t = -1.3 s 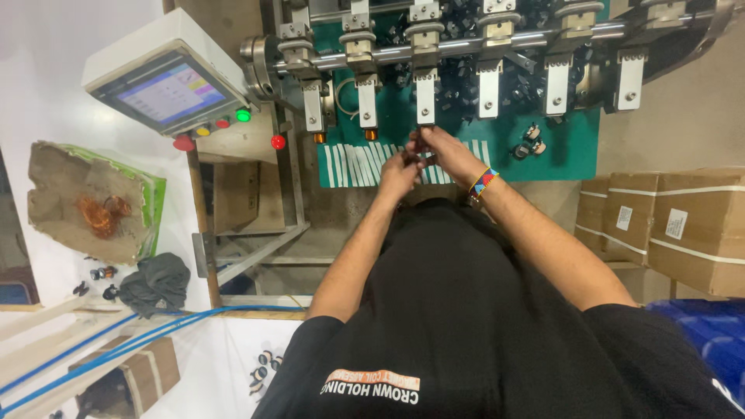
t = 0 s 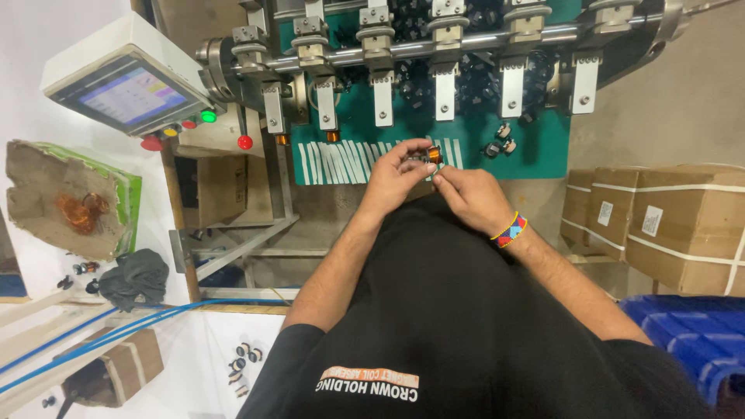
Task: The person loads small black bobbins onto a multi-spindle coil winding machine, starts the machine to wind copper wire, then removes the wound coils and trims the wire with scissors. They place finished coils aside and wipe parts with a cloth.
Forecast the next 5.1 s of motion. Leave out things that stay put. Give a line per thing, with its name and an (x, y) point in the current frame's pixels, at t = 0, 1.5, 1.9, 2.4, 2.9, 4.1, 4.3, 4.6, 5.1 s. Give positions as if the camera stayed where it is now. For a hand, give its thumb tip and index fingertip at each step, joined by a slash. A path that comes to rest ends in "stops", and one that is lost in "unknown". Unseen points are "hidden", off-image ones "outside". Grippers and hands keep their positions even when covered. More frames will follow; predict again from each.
copper-wound black bobbin: (432, 155) (398, 159) (414, 170) (432, 176) (440, 182) hidden hidden hidden hidden
copper-wound black bobbin: (332, 136) (332, 136) (332, 136) (332, 136) (332, 136) (325, 151) (338, 186) (345, 152) (410, 164)
white tape strip: (458, 154) (407, 179) (410, 175) (439, 176) (443, 182) hidden hidden hidden hidden
left hand: (432, 167)/(431, 144) (401, 175)/(403, 152) (397, 167)/(414, 160) (432, 191)/(430, 143) (437, 185)/(423, 164) (357, 179)/(355, 167) (356, 202)/(355, 174) (384, 164)/(382, 139) (415, 179)/(417, 157)
right hand: (437, 180)/(439, 185) (417, 199)/(417, 193) (429, 167)/(427, 159) (444, 168)/(442, 164) (450, 187)/(449, 176) (365, 140)/(362, 160) (384, 168)/(390, 192) (406, 159)/(404, 178) (432, 180)/(433, 181)

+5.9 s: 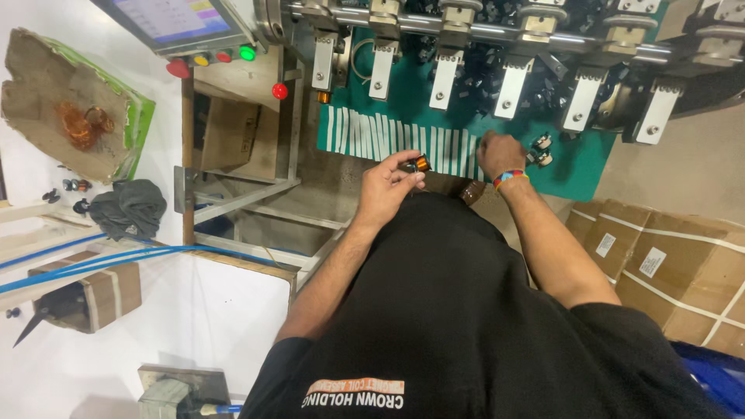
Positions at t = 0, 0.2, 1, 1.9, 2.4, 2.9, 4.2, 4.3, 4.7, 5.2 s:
copper-wound black bobbin: (419, 164) (413, 160) (426, 139) (486, 167) (472, 154) (430, 165) (532, 159) hidden hidden hidden
copper-wound black bobbin: (324, 97) (324, 97) (324, 97) (324, 97) (324, 97) (324, 97) (324, 97) (324, 97) (324, 97) (325, 112)
white tape strip: (480, 157) (447, 180) (438, 160) (463, 150) (459, 166) (426, 169) hidden hidden hidden hidden
left hand: (419, 176)/(417, 152) (423, 173)/(423, 147) (426, 154)/(434, 132) (448, 170)/(455, 145) (441, 160)/(444, 137) (416, 161)/(434, 158) (322, 93)/(303, 82) (318, 74)/(295, 58) (300, 87)/(302, 85) (343, 131)/(349, 134)
right hand: (478, 144)/(482, 142) (457, 177)/(460, 170) (457, 181)/(452, 181) (482, 159)/(464, 183) (466, 181)/(467, 187) (445, 160)/(449, 154) (518, 162)/(536, 153) (519, 152)/(534, 147) (462, 166)/(468, 156) (338, 99)/(334, 111)

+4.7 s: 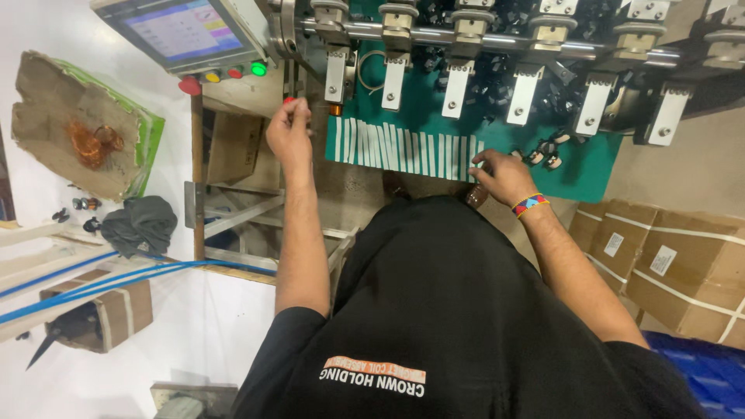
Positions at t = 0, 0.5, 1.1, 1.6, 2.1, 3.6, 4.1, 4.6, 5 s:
copper-wound black bobbin: (335, 109) (336, 124) (407, 159) (459, 178) (475, 156) (449, 153) (495, 179) (530, 188) (518, 189)
white tape strip: (481, 152) (481, 152) (481, 152) (481, 152) (481, 152) (451, 173) (481, 167) (505, 187) (500, 192)
left hand: (307, 100)/(309, 97) (350, 141)/(356, 144) (407, 172)/(417, 151) (445, 185)/(451, 165) (458, 169)/(452, 144) (441, 165)/(448, 143) (466, 173)/(479, 159) (496, 201)/(502, 154) (497, 196)/(485, 168)
right hand: (469, 171)/(475, 161) (346, 110)/(341, 122) (435, 148)/(424, 185) (470, 174)/(471, 175) (462, 189)/(460, 199) (459, 193)/(458, 196) (492, 167)/(499, 159) (511, 180)/(511, 175) (503, 201)/(507, 190)

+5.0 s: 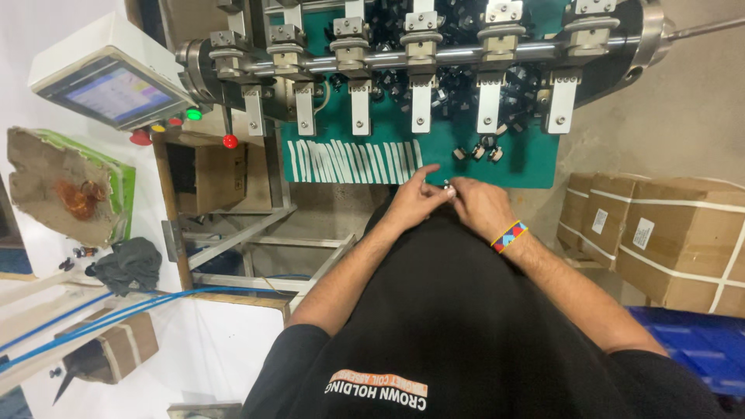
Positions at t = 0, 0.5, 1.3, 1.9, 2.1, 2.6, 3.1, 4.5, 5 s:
copper-wound black bobbin: (448, 189) (496, 161) hidden hidden hidden hidden hidden hidden hidden
handful of empty black bobbins: hidden hidden hidden hidden hidden hidden hidden (416, 178) (440, 188)
empty black bobbin: hidden hidden hidden hidden hidden hidden hidden (433, 154) (479, 167)
left hand: (448, 194)/(437, 167) (432, 139)/(414, 82) (421, 101)/(423, 80) (418, 115)/(422, 85) (411, 120)/(416, 86) (415, 114)/(417, 84) (400, 125)/(406, 99) (425, 157)/(438, 151) (460, 165)/(463, 174)
right hand: (455, 198)/(457, 186) (480, 178)/(492, 179) (482, 253)/(487, 254) (479, 248)/(483, 251) (479, 250)/(483, 254) (480, 247)/(483, 249) (480, 250)/(481, 252) (447, 165)/(450, 148) (469, 178)/(471, 158)

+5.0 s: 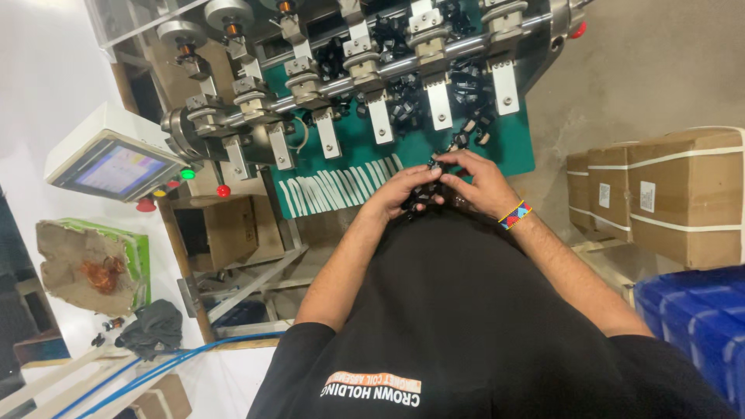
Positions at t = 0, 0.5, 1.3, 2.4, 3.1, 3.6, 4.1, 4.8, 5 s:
handful of empty black bobbins: (423, 194) (450, 197) (428, 191) (405, 194) (393, 191) (375, 208) (373, 204) (348, 216) (343, 210)
empty black bobbin: (440, 163) (486, 161) (501, 125) stops
empty black bobbin: hidden hidden hidden hidden (390, 176) (394, 147) (384, 152) stops
empty black bobbin: hidden hidden hidden hidden hidden hidden (346, 192) (333, 166) (331, 166)
left hand: (435, 169)/(442, 177) (454, 170)/(469, 172) (434, 177)/(436, 163) (413, 178)/(412, 171) (391, 165)/(405, 175) (372, 178)/(385, 181) (369, 172)/(382, 186) (347, 196)/(360, 192) (338, 191)/(349, 183)
right hand: (444, 178)/(442, 159) (478, 170)/(476, 159) (502, 130)/(495, 128) (449, 143)/(451, 136) (409, 185)/(405, 166) (412, 152)/(414, 144) (383, 193)/(382, 175) (379, 156)/(377, 160) (359, 187)/(358, 181)

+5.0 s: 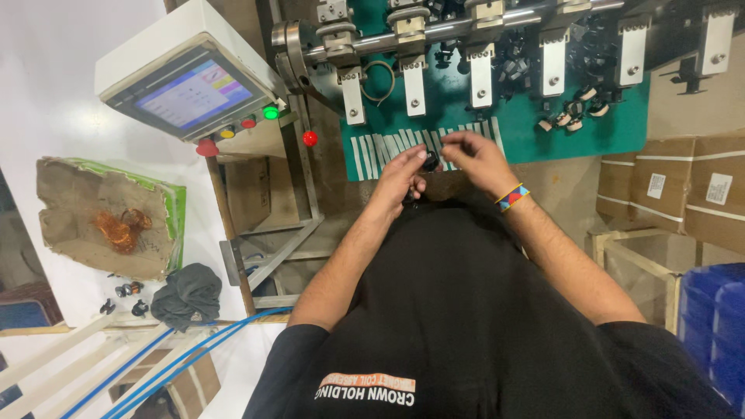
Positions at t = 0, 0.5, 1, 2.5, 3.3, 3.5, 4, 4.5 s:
empty black bobbin: (431, 161) (419, 124) stops
empty black bobbin: hidden (389, 176) (378, 163) (362, 129) stops
bunch of white-taped coils: (572, 113) (572, 113) (572, 113) (580, 114) (563, 105) (553, 109) (547, 116) (543, 118)
left hand: (424, 152)/(428, 145) (399, 166)/(408, 164) (397, 170)/(388, 152) (364, 242)/(361, 260) (408, 244)/(407, 258) (414, 250)/(411, 259) (418, 249)/(415, 259) (419, 254)/(415, 264)
right hand: (450, 150)/(445, 143) (427, 131)/(426, 128) (413, 148)/(403, 150) (554, 110)/(586, 95) (513, 137)/(518, 98) (508, 134)/(510, 109) (516, 143)/(513, 115) (516, 134)/(518, 120)

